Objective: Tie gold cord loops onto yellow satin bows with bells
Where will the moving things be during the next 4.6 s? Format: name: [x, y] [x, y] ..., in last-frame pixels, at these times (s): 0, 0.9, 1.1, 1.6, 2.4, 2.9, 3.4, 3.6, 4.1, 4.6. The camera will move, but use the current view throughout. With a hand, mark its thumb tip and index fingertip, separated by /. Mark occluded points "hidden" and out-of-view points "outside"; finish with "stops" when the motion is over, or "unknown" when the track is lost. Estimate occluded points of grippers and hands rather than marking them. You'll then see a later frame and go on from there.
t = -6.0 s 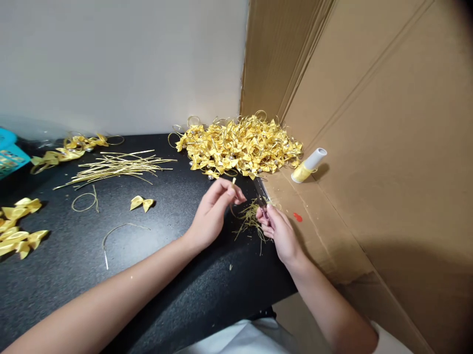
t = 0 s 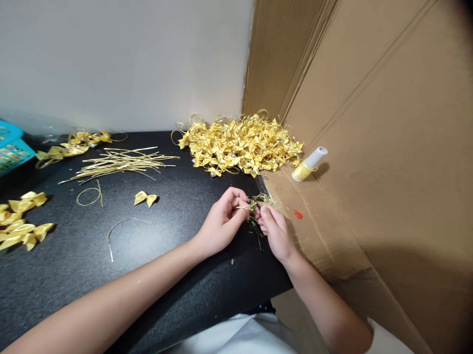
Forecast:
pink-handled thread snips: [259, 208] [259, 208] [259, 208] [291, 206] [317, 229] stops
gold cord piece: [245, 206] [245, 206] [245, 206] [246, 209] [177, 276] [194, 234] [187, 229] [181, 231] [181, 232] [179, 236]
needle with gold thread: [110, 246] [110, 246] [110, 246] [110, 246] [110, 246] [110, 246] [110, 246] [108, 236] [112, 235] [101, 236]
left hand: [249, 207]/[246, 204] [251, 207]/[247, 204] [250, 207]/[246, 204] [240, 200]/[242, 205] [159, 227]/[183, 206] [101, 265]/[118, 252] [119, 259]/[119, 261] [114, 249]/[112, 256] [114, 260]/[110, 263] [109, 244]/[107, 253]
right hand: [260, 206]/[257, 221] [260, 207]/[257, 222] [260, 206]/[258, 222] [288, 205]/[287, 206] [159, 246]/[160, 248] [188, 216]/[187, 223] [187, 215]/[184, 214] [180, 217]/[178, 221] [178, 219]/[176, 223] [175, 223]/[173, 227]

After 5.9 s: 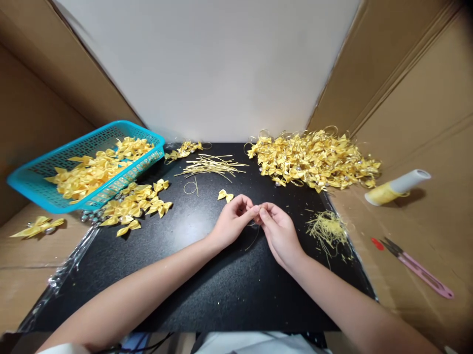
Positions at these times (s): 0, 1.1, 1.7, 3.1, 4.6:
needle with gold thread: [257, 208] [254, 221] [252, 220] [255, 215] [253, 219]
yellow satin bow: [225, 196] [251, 208] [246, 208] [248, 208] [249, 214]
left hand: [263, 208]/[253, 211] [246, 211]/[247, 212] [247, 214]/[240, 208] [242, 213]/[245, 213] [246, 223]/[248, 211]
right hand: [259, 208]/[259, 213] [258, 212]/[262, 208] [257, 220]/[258, 218] [260, 215]/[257, 218] [257, 222]/[255, 226]

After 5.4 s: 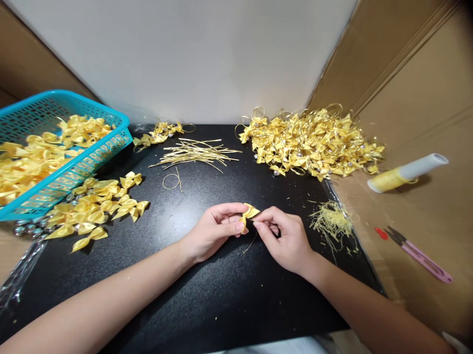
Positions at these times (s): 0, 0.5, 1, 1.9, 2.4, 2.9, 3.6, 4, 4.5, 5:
gold cord piece: [255, 236] [253, 240] [249, 208] [250, 245] [253, 241] [261, 229] [255, 240] [256, 231] stops
needle with gold thread: [252, 220] [252, 223] [255, 221] [251, 223] [248, 215] [269, 210] [254, 214] [277, 206] [248, 223] [250, 223]
yellow satin bow: [247, 214] [247, 218] [249, 227] [248, 221] [249, 218] [250, 216] [251, 221] [251, 218] [234, 209] [233, 211]
left hand: [246, 228]/[246, 211] [247, 231]/[247, 214] [248, 236]/[250, 221] [247, 230]/[249, 216] [252, 226]/[253, 212] [254, 225]/[256, 211] [255, 225]/[257, 214] [251, 220]/[257, 211] [193, 206]/[198, 201] [107, 233]/[99, 203]
right hand: [258, 223]/[256, 228] [258, 225]/[257, 231] [251, 227]/[254, 235] [252, 222]/[250, 231] [251, 217]/[246, 218] [276, 207]/[271, 210] [263, 210]/[260, 217] [296, 195]/[294, 197] [251, 227]/[253, 228] [254, 224]/[255, 221]

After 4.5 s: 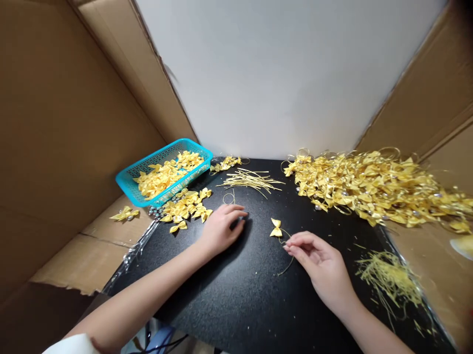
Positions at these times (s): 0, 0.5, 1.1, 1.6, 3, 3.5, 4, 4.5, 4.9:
gold cord piece: [291, 252] [291, 252] [291, 252] [293, 254] [290, 264] [290, 264] [302, 263] [311, 256] [306, 255]
needle with gold thread: [287, 243] [288, 244] [289, 246] [288, 249] [287, 241] [290, 240] [285, 233] [301, 239] [304, 238]
yellow satin bow: [276, 228] [275, 230] [275, 231] [275, 230] hidden hidden [290, 251] [291, 252] [289, 247]
small silver bell: hidden hidden hidden [155, 216] [285, 235] [288, 243] [292, 244] [296, 246] hidden
left hand: [242, 219]/[246, 217] [187, 225]/[186, 204] [158, 225]/[161, 217] [155, 221]/[155, 219] [292, 223]/[283, 222] [290, 240]/[295, 241] [284, 221]/[288, 222] [285, 248]/[281, 238] [288, 249]/[283, 244]
right hand: [289, 247]/[290, 249] [293, 246]/[293, 244] [293, 245]/[295, 242] [291, 246]/[293, 245] [290, 246]/[286, 249] [287, 247]/[286, 237] [289, 243]/[286, 236] [306, 236]/[301, 235] [309, 238]/[304, 234]

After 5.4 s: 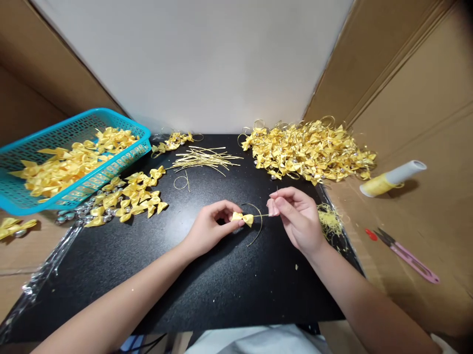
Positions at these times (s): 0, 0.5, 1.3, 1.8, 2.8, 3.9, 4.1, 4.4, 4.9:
gold cord piece: [262, 222] [261, 223] [255, 209] [249, 239] [250, 240] [256, 226] [258, 222] [252, 238] [256, 234]
needle with gold thread: [268, 215] [259, 218] [241, 223] [246, 220] [246, 219] [242, 220] [241, 220] [243, 210] [246, 212]
yellow satin bow: [243, 218] [243, 215] [236, 206] [244, 213] [244, 215] [239, 215] [239, 215] [243, 219] [246, 223]
left hand: [246, 223]/[241, 217] [241, 216]/[237, 212] [233, 207]/[228, 204] [240, 220]/[235, 219] [238, 221]/[235, 224] [231, 221]/[228, 234] [232, 219]/[227, 230] [235, 224]/[232, 235] [240, 228]/[234, 241]
right hand: [274, 199]/[268, 199] [267, 206]/[269, 221] [243, 228]/[249, 244] [249, 220]/[253, 237] [248, 222]/[255, 237] [243, 227]/[246, 226] [242, 227]/[243, 212] [241, 221]/[238, 219] [249, 207]/[252, 216]

